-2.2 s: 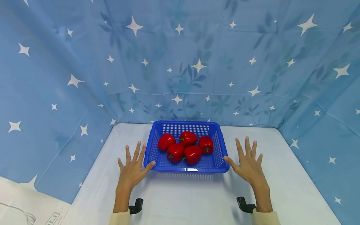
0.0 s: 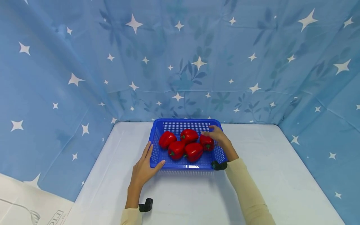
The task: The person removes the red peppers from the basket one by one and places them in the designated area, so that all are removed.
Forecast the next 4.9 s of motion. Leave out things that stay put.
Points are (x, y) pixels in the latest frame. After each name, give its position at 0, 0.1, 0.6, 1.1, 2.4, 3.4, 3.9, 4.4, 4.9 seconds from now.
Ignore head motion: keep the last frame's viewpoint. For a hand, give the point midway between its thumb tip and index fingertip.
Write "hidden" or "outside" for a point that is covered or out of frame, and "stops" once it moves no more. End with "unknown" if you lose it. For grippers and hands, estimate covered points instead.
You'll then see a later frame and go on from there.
red bell pepper: (207, 143) (207, 143) (207, 142) (206, 141) (204, 137) (204, 134) (214, 128) (234, 128) (242, 144)
right hand: (209, 130) (209, 131) (208, 135) (207, 138) (206, 134) (209, 131) (220, 126) (240, 126) (249, 141)

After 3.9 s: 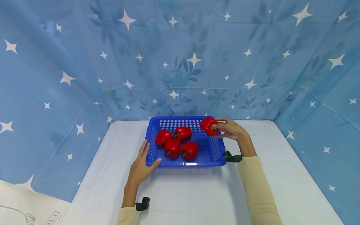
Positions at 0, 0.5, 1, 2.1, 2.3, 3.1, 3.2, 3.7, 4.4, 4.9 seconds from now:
red bell pepper: (210, 126) (229, 125) (238, 140) (234, 140) stops
right hand: (217, 123) (236, 123) (245, 137) (243, 137) (243, 136) (245, 136) (245, 136) (246, 135) (253, 131) (252, 122)

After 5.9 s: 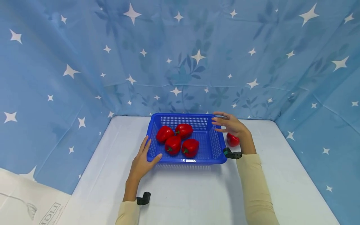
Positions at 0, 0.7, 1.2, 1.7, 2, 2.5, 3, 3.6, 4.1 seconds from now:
red bell pepper: (190, 148) (190, 148) (190, 148) (190, 148) (190, 148) (190, 148) (191, 147) (190, 139) (191, 137)
right hand: (217, 117) (200, 127) (197, 137) (194, 143) (192, 144) (191, 145) (192, 144) (193, 136) (193, 134)

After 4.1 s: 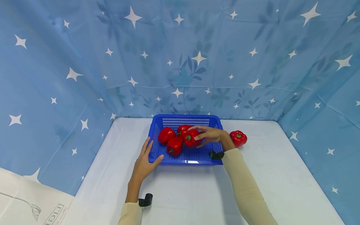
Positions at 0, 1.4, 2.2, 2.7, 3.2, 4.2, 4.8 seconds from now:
red bell pepper: (192, 138) (201, 126) (216, 118) (240, 112) (259, 121) hidden (253, 140)
right hand: (194, 135) (204, 123) (220, 115) (246, 108) (265, 118) unknown

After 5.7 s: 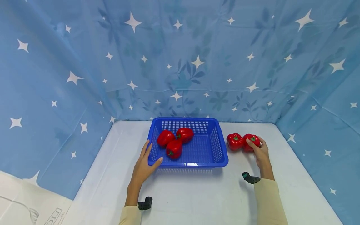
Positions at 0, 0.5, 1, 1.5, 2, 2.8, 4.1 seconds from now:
right hand: (257, 138) (258, 137) (259, 137) (264, 134) (266, 120) (227, 105) (193, 129)

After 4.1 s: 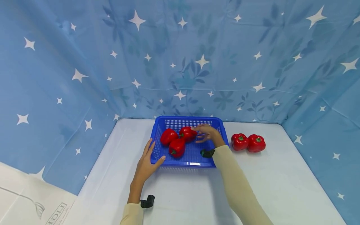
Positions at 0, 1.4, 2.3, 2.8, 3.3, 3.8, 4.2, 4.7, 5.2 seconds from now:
red bell pepper: (188, 134) (188, 134) (191, 134) (191, 131) (191, 132) (193, 130) (197, 130) (204, 130) (212, 127)
right hand: (197, 128) (192, 132) (196, 131) (195, 130) (193, 130) (197, 129) (200, 129) (206, 128) (215, 125)

